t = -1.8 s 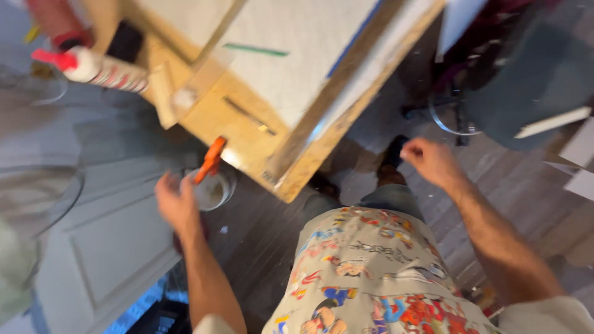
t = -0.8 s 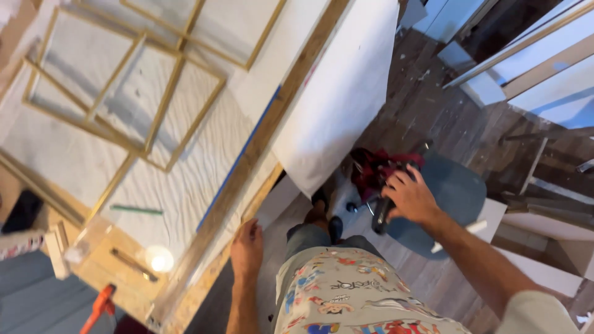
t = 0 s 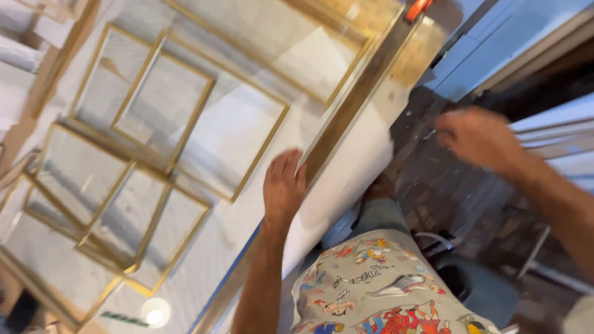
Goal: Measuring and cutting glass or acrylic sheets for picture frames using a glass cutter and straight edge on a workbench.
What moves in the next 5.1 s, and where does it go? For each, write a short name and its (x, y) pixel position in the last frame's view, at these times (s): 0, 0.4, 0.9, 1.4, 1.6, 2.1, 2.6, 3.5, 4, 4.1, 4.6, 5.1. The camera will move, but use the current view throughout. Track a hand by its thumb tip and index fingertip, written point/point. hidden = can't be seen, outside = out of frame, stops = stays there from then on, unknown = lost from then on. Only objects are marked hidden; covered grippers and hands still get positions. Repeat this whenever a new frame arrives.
orange spring clamp: (418, 8) (420, 3) outside outside outside outside stops
long wooden straight edge: (302, 176) (302, 176) (302, 176) (302, 176) (302, 176) (302, 105) (291, 183) (405, 197) outside outside outside outside
left hand: (302, 163)/(301, 151) (368, 20)/(382, 2) (378, 19)/outside (354, 6)/outside (350, 1)/outside (346, 103)/(340, 96) (292, 227)/(271, 211) (354, 289)/(341, 252) (497, 244)/(485, 219) (524, 219)/(507, 186) (496, 186)/(489, 145) (431, 216)/(417, 187)
right hand: (444, 135)/(440, 133) outside outside outside outside (400, 36)/(393, 32) (381, 93)/(360, 77) (435, 116)/(473, 91) outside outside outside outside

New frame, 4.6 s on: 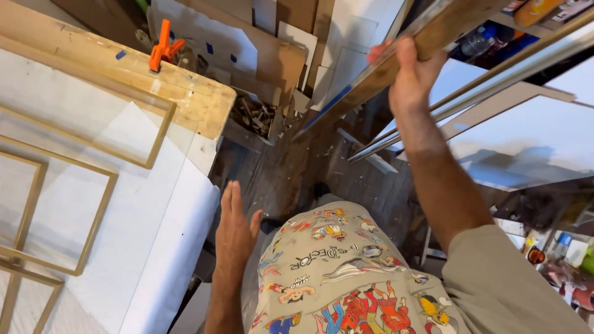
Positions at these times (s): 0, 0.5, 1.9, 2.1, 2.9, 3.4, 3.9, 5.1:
long wooden straight edge: (408, 54) (421, 2) (413, 49) (399, 57) (345, 59) stops
long gold picture frame: (74, 107) (74, 107) (74, 107) (74, 107) (36, 112) (30, 109) (44, 113) (33, 110)
left hand: (259, 212)/(236, 182) (267, 238)/(252, 216) (257, 266)/(244, 257) (237, 259)/(229, 252) (149, 157)/(131, 162) (172, 171)/(153, 171) (177, 179)/(159, 178) (178, 179)/(151, 170)
right hand: (405, 41)/(394, 38) (394, 12)/(391, 16) (451, 33)/(450, 2) (437, 37)/outside (167, 100)/(163, 86) (186, 107)/(182, 104) (187, 116)/(184, 108) (73, 69)/(66, 63)

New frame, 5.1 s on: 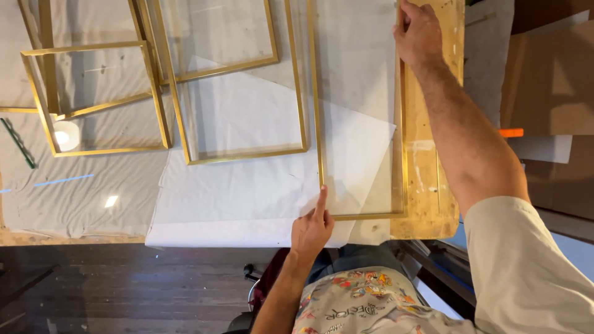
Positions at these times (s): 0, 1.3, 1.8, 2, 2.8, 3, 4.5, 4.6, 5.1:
long gold picture frame: (358, 93) (356, 146) (351, 163) (353, 165) (356, 151) (355, 147) (326, 198) (326, 198) hidden
left hand: (324, 214)/(324, 188) (320, 213)/(323, 191) (322, 214)/(323, 191) (322, 215)/(322, 191) (319, 210)/(322, 191) (318, 209)/(322, 191) (115, 240)/(116, 245) (94, 235)/(97, 235) (0, 220)/(0, 214)
right hand: (399, 27)/(405, 20) (402, 205)/(408, 186) (402, 208)/(406, 189) (401, 208)/(404, 195) (404, 215)/(409, 192) (405, 215)/(409, 190) (358, 198)/(362, 203) (299, 209)/(299, 204) outside

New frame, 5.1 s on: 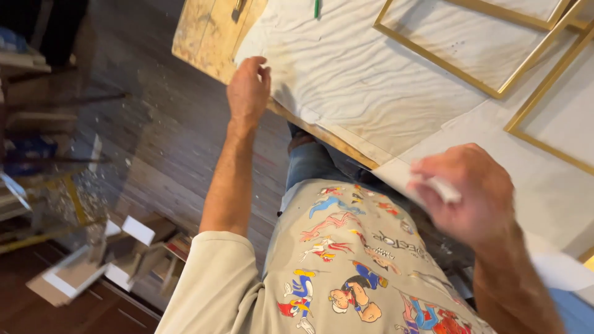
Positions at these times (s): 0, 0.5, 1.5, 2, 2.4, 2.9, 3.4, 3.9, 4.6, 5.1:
small gold picture frame: (478, 32) (478, 32) (478, 32) (478, 32) (462, 31) (472, 35) (472, 35) (472, 35) (443, 44) (371, 36)
small white crumpled wad: hidden hidden (320, 58) (414, 124) stops
left hand: (266, 69)/(265, 61) outside (266, 24)/(291, 17) outside outside (241, 11)/outside outside outside (377, 12)/outside (297, 35)/(298, 20)

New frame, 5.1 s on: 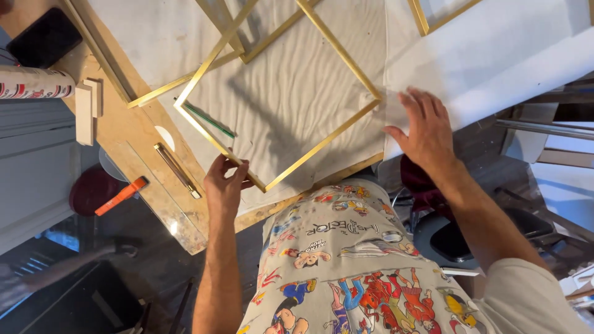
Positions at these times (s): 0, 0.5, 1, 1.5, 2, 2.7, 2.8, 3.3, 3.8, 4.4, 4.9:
medium gold picture frame: (444, 9) (444, 9) outside outside (472, 19) (466, 17) (467, 14) outside stops
small gold picture frame: (277, 93) (325, 105) (329, 109) (327, 106) (328, 104) (336, 96) stops
left hand: (244, 163)/(232, 151) (283, 166)/(280, 164) (301, 163)/(295, 154) (304, 163)/(283, 152) (303, 160)/(279, 144) (333, 130)/(318, 111) (398, 101)/(389, 82) (488, 8)/outside (344, 102)/(348, 84) (286, 193)/(276, 179) (279, 181)/(269, 169)
right hand: (382, 126)/(395, 103) (494, 96)/(488, 65) (487, 10)/outside (493, 50)/(483, 52) (496, 98)/(488, 102) (501, 93)/(495, 95) (505, 93)/(499, 94) (521, 86)/(517, 89) (514, 81)/(497, 69) outside outside

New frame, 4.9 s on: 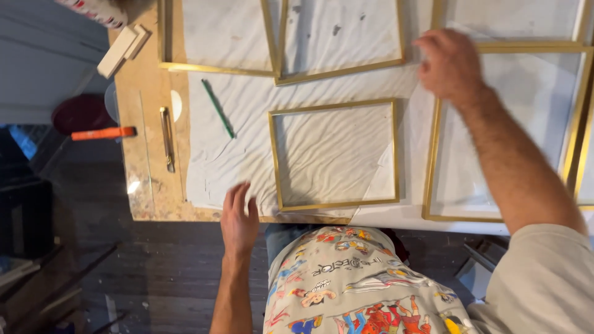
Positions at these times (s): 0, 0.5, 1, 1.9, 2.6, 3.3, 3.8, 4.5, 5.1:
medium gold picture frame: (506, 135) (506, 135) (506, 135) (506, 135) (506, 135) (506, 135) (506, 135) (490, 171) (471, 153)
medium gold picture frame: (342, 30) (338, 33) (351, 32) (373, 31) (356, 41) stops
large gold picture frame: (218, 28) (218, 35) (230, 41) (231, 45) (239, 38) (242, 41) (244, 46) (217, 19) (217, 19)
left hand: (250, 197)/(248, 181) (229, 80)/(237, 69) (232, 74)/(238, 67) (232, 83)/(234, 72) (164, 68)/(154, 48) (162, 67)/(153, 45) (161, 64)/(149, 47) (268, 179)/(266, 157) (308, 199)/(304, 184)
right hand: (428, 65)/(418, 45) (364, 73)/(351, 70) (376, 79)/(364, 74) (384, 80)/(375, 65) (280, 82)/(271, 73) (282, 82)/(273, 73) (284, 80)/(275, 64) (416, 201)/(430, 193) (498, 214)/(520, 222)

